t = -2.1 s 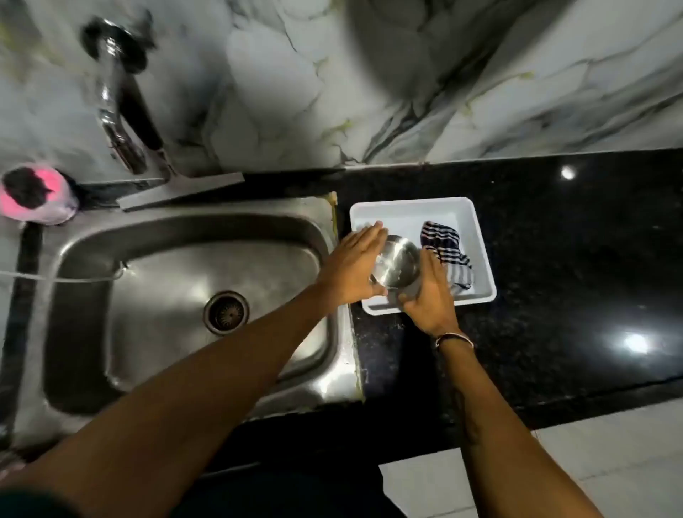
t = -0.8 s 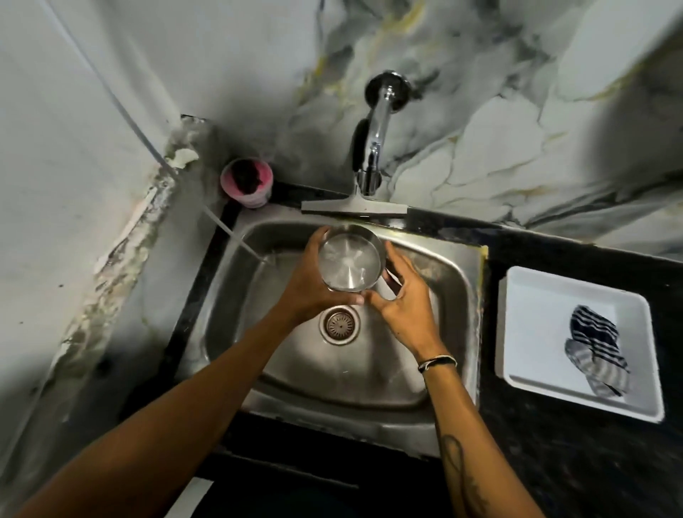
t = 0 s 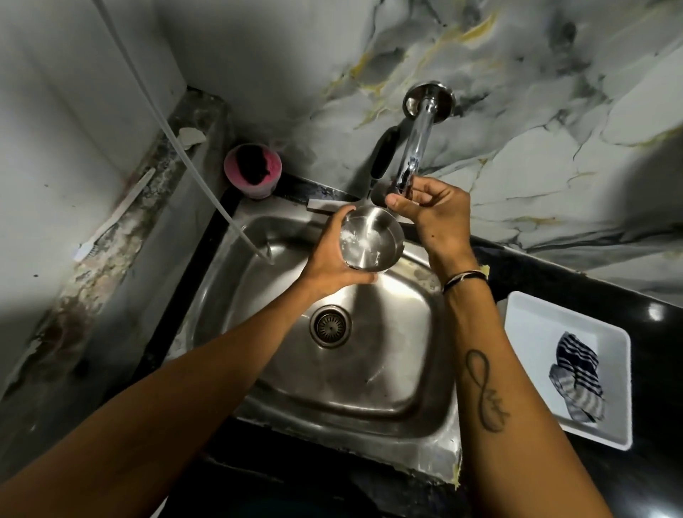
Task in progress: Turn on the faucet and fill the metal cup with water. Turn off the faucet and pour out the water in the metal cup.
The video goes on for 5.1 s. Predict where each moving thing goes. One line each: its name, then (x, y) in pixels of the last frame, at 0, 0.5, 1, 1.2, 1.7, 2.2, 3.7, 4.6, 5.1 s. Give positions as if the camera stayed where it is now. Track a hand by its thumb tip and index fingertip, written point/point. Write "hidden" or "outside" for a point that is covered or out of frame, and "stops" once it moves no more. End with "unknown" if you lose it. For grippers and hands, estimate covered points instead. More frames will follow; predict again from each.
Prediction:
round metal cup: (371, 238) (390, 238) (381, 236) (374, 246) (371, 248) (371, 245) (370, 249) (343, 289) (356, 302)
left hand: (377, 283)/(357, 213) (391, 282)/(375, 214) (382, 280)/(365, 214) (372, 288)/(357, 223) (372, 291)/(360, 225) (373, 286)/(361, 220) (366, 292)/(357, 226) (323, 296)/(358, 295) (361, 341)/(343, 273)
right hand: (383, 201)/(395, 191) (401, 204)/(412, 199) (400, 209)/(408, 192) (400, 210)/(409, 194) (398, 208)/(408, 194) (396, 205)/(405, 191) (410, 196)/(395, 191) (409, 200)/(393, 188) (435, 254)/(437, 241)

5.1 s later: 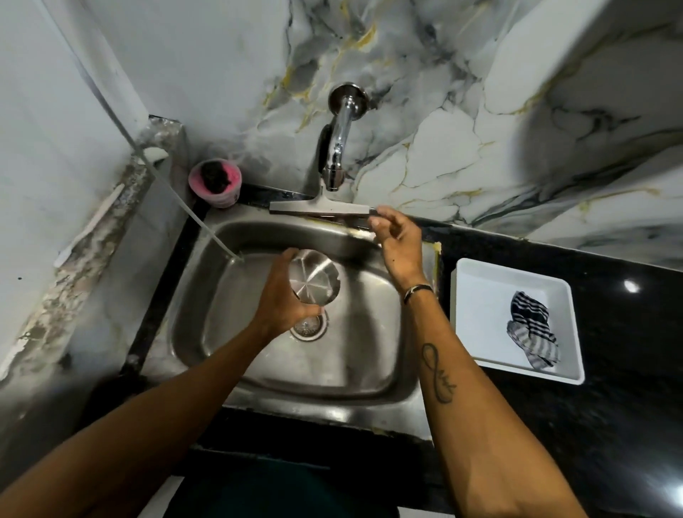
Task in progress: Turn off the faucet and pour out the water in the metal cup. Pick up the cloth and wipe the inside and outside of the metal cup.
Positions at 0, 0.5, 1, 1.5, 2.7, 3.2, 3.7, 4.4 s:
round metal cup: (313, 278) (371, 297) (383, 309) (368, 292) (301, 251) (304, 256) (292, 255) (309, 255)
black and white striped cloth: (533, 330) (533, 330) (528, 310) (386, 275) (305, 282) (292, 272) (376, 261) (285, 273)
left hand: (322, 313)/(299, 255) (387, 327)/(352, 276) (400, 341)/(369, 288) (383, 329)/(353, 264) (311, 307)/(300, 218) (320, 279)/(288, 224) (309, 301)/(270, 219) (314, 316)/(290, 227)
right hand: (372, 224)/(375, 214) (509, 335)/(524, 311) (526, 329)/(523, 303) (408, 310)/(386, 284) (314, 292)/(304, 295) (298, 259)/(293, 237) (380, 254)/(384, 219) (306, 302)/(275, 268)

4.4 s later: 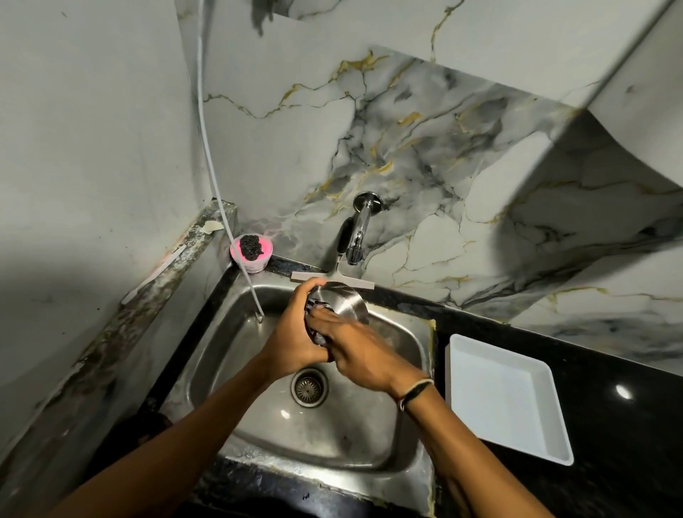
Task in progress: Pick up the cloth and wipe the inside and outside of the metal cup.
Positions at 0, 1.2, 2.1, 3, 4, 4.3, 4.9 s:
round metal cup: (338, 310) (352, 320) (349, 311) (345, 316) (343, 314) (344, 312) (338, 298)
black and white striped cloth: (319, 321) (359, 336) (386, 315) (363, 287) (372, 293) (380, 302) (350, 296)
left hand: (338, 360)/(325, 287) (351, 359)/(358, 290) (355, 347)/(341, 272) (341, 295)/(357, 292) (330, 295)/(368, 293) (331, 288)/(368, 289) (339, 281)/(370, 289)
right hand: (335, 346)/(313, 316) (384, 345)/(372, 348) (397, 313)/(383, 295) (378, 336)/(358, 284) (375, 327)/(367, 281) (374, 327)/(368, 284) (366, 348)/(349, 303)

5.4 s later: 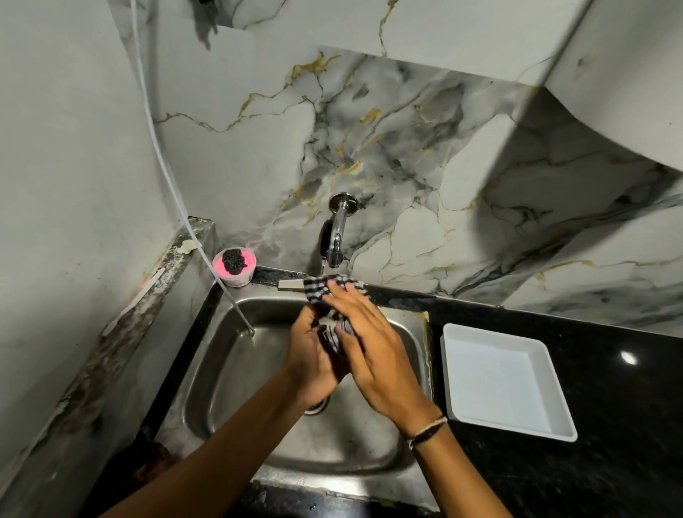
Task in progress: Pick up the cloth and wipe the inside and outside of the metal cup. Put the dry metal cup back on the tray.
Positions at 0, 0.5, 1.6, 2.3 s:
round metal cup: (330, 326) (347, 313) (494, 369) (482, 374)
black and white striped cloth: (335, 296) (374, 368) (535, 374) (519, 367)
left hand: (334, 301)/(361, 298) (354, 308)/(367, 301) (506, 402)/(480, 345) (493, 404)/(473, 343)
right hand: (343, 323)/(327, 293) (397, 332)/(388, 334) (535, 366)/(541, 341) (507, 387)/(519, 362)

